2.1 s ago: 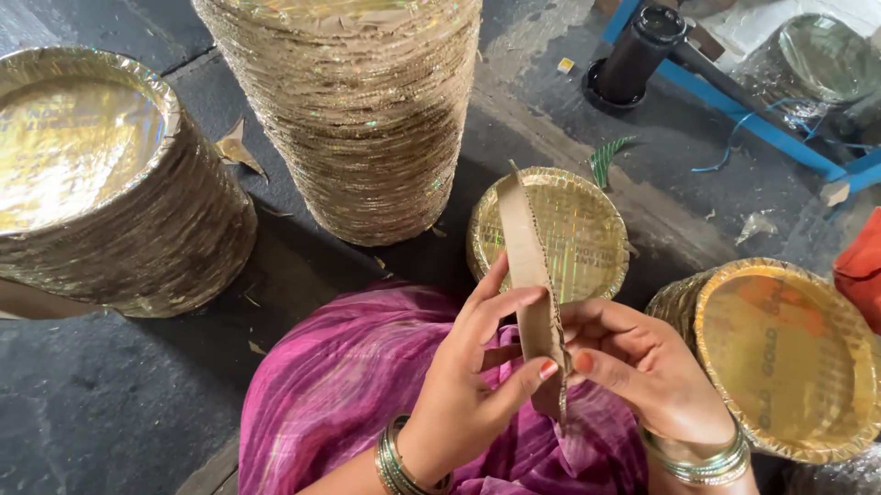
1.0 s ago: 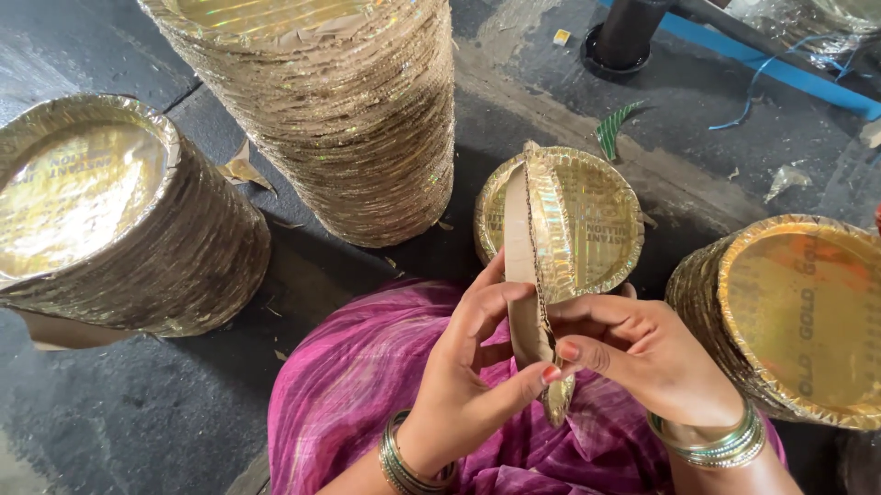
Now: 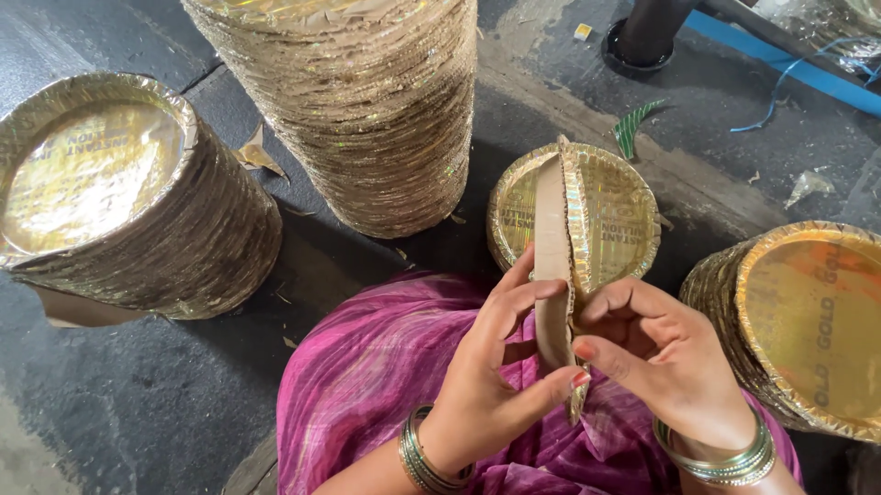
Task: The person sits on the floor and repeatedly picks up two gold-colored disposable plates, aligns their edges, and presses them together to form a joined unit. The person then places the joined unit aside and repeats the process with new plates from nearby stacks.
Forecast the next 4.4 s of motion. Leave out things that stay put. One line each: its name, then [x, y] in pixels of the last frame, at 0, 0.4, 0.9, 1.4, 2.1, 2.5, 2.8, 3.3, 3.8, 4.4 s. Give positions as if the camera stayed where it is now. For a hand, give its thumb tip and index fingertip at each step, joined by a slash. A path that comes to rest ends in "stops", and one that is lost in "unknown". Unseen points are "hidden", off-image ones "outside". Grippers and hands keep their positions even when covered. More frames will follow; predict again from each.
left hand: [582, 378]/[556, 282] [568, 371]/[553, 281] [551, 360]/[543, 286] [571, 374]/[552, 285] [564, 361]/[550, 285] [557, 350]/[543, 290] [549, 347]/[536, 296] [539, 343]/[536, 307] [540, 339]/[536, 301] [552, 338]/[529, 316]
right hand: [589, 348]/[586, 322] [591, 340]/[584, 320] [587, 344]/[580, 325] [585, 341]/[581, 329] [588, 336]/[578, 323] [580, 339]/[571, 331] [574, 345]/[566, 336] [580, 342]/[572, 330] [582, 335]/[581, 308] [571, 342]/[567, 282]

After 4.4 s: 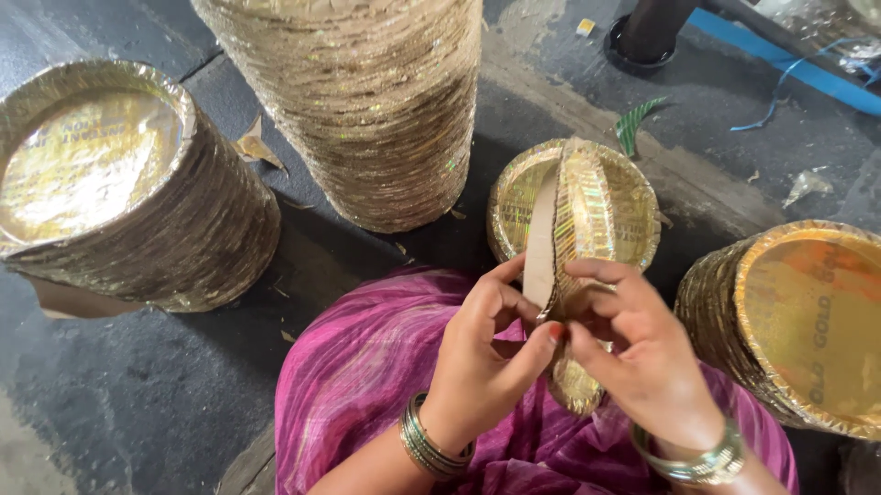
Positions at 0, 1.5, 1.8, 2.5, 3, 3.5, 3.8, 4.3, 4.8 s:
pale gold holographic plate: [585, 268] [542, 268] [619, 269] [622, 354] outside [827, 310] hidden hidden hidden
orange-gold printed plate: [541, 268] [503, 320] [577, 309] [574, 402] [556, 287] [587, 269] [807, 232] [808, 319] [832, 330]
pale gold holographic plate: [574, 217] [574, 217] [574, 217] [574, 217] [574, 217] [574, 217] [574, 217] [574, 217] [523, 225]
left hand: [554, 331]/[531, 309] [449, 261]/[422, 207] [483, 299]/[490, 235] [516, 302]/[514, 255] [467, 257]/[465, 238] [492, 264]/[485, 238] [596, 335]/[583, 258] [468, 259]/[466, 231] [453, 263]/[450, 241]
right hand: [572, 335]/[569, 275] [542, 360]/[516, 329] [718, 353]/[709, 317] outside/[686, 488] outside [737, 377]/[755, 336] [747, 344]/[749, 339] [700, 352]/[725, 338] [523, 291]/[525, 267]

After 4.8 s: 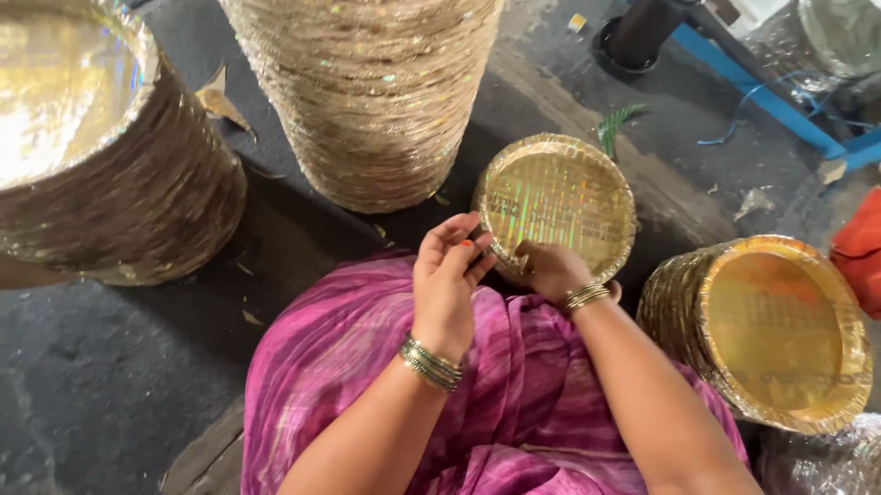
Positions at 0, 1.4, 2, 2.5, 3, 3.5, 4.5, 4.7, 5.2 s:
pale gold holographic plate: [557, 209] [653, 248] [614, 266] [609, 260] [623, 270] [661, 218] [618, 270] [698, 289] [876, 307]
left hand: [466, 242]/[464, 219] [586, 365]/[619, 249] [581, 326]/[579, 218] [605, 340]/[580, 221] [612, 342]/[586, 222] [555, 308]/[560, 215] [521, 265]/[500, 205] [512, 262]/[508, 202] [476, 234]/[473, 196]
right hand: [516, 279]/[519, 256] [641, 307]/[624, 227] [612, 332]/[589, 277] [612, 330]/[593, 282] [596, 333]/[580, 287] [619, 299]/[620, 253] [585, 362]/[567, 324] [780, 420]/[775, 380] [817, 357]/[808, 335]

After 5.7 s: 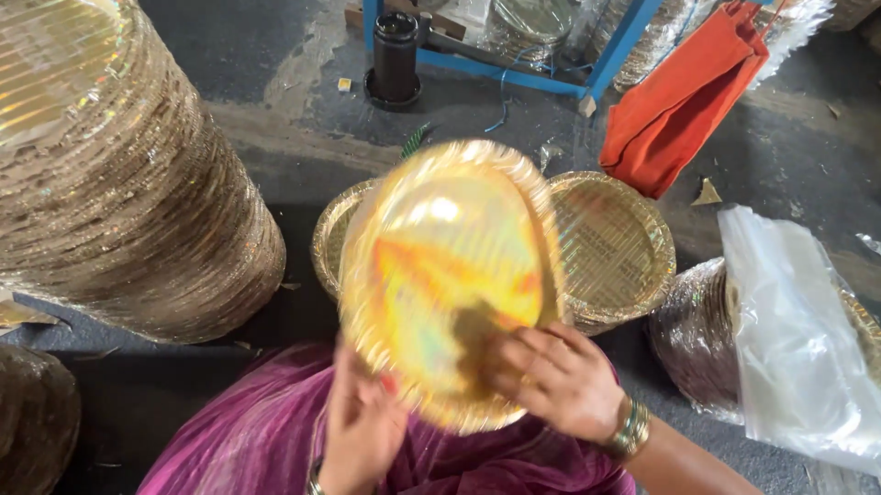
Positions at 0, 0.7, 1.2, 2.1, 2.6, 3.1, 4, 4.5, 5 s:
orange-gold printed plate: [452, 286] [581, 277] [607, 300] stops
pale gold holographic plate: [351, 237] [351, 237] [378, 272] hidden hidden hidden hidden hidden hidden
left hand: [373, 358]/[350, 309] [274, 337]/[275, 313] [292, 333]/[292, 315] [444, 454]/[393, 354] [449, 462]/[385, 356] [441, 457]/[381, 354] [440, 451]/[381, 350] [441, 447]/[383, 350] [448, 447]/[393, 351]
right hand: [526, 372]/[513, 344] [498, 296]/[499, 274] [396, 307]/[388, 304] [481, 408]/[462, 376] [469, 416]/[452, 389] [469, 414]/[453, 389] [471, 427]/[453, 388] stops

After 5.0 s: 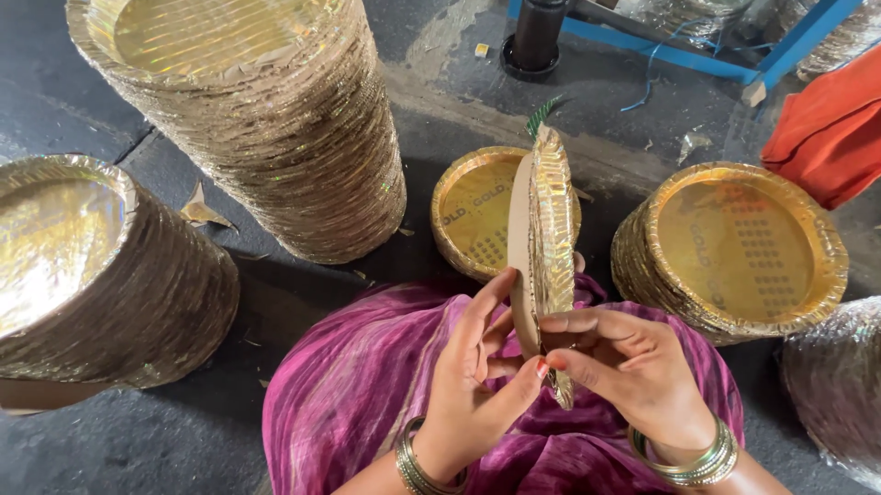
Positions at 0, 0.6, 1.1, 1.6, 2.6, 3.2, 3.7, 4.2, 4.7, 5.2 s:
left hand: [540, 368]/[501, 276] [544, 369]/[505, 275] [538, 368]/[501, 275] [534, 363]/[501, 273] [538, 363]/[506, 272] [538, 364]/[504, 270] [541, 364]/[502, 274] [539, 365]/[503, 271] [539, 363]/[505, 274] [543, 354]/[518, 342]
right hand: [563, 360]/[550, 323] [566, 354]/[552, 323] [562, 351]/[547, 324] [565, 349]/[548, 324] [565, 351]/[552, 325] [564, 355]/[552, 327] [562, 356]/[551, 328] [566, 353]/[554, 327] [561, 359]/[551, 328] [554, 348]/[552, 286]

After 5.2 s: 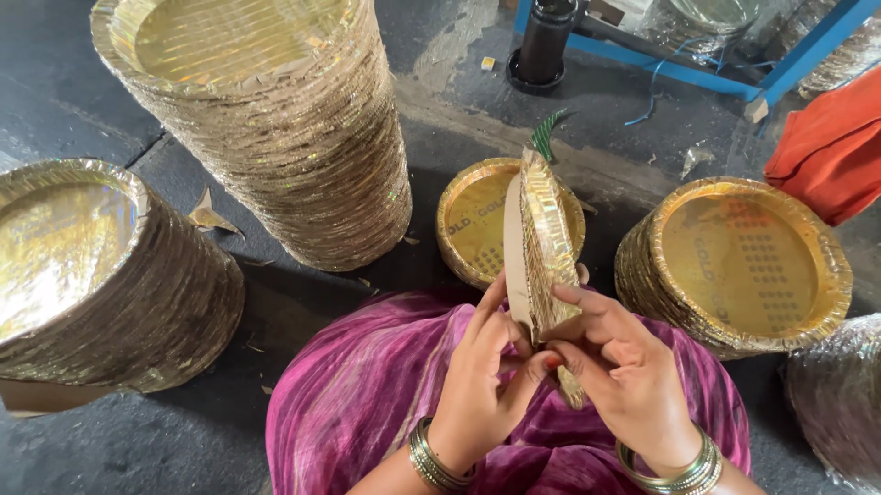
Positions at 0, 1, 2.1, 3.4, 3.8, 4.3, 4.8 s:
pale gold holographic plate: [553, 264] [550, 307] [735, 223] hidden hidden hidden hidden
orange-gold printed plate: [519, 268] [512, 370] [601, 232] [584, 288] stops
gold plate with brown underside: [511, 223] [511, 223] [511, 223] [511, 223] [386, 261] [400, 320] [523, 291]
left hand: [550, 357]/[525, 345] [446, 305]/[425, 246] [502, 330]/[485, 272] [383, 269]/[380, 255] [389, 272]/[386, 255] [403, 268]/[400, 243] [465, 327]/[457, 280]
right hand: [560, 353]/[559, 292] [645, 405]/[632, 391] [642, 329]/[628, 313] [457, 270]/[452, 251] [467, 264]/[458, 251] [574, 350]/[549, 333] [574, 393]/[579, 336]

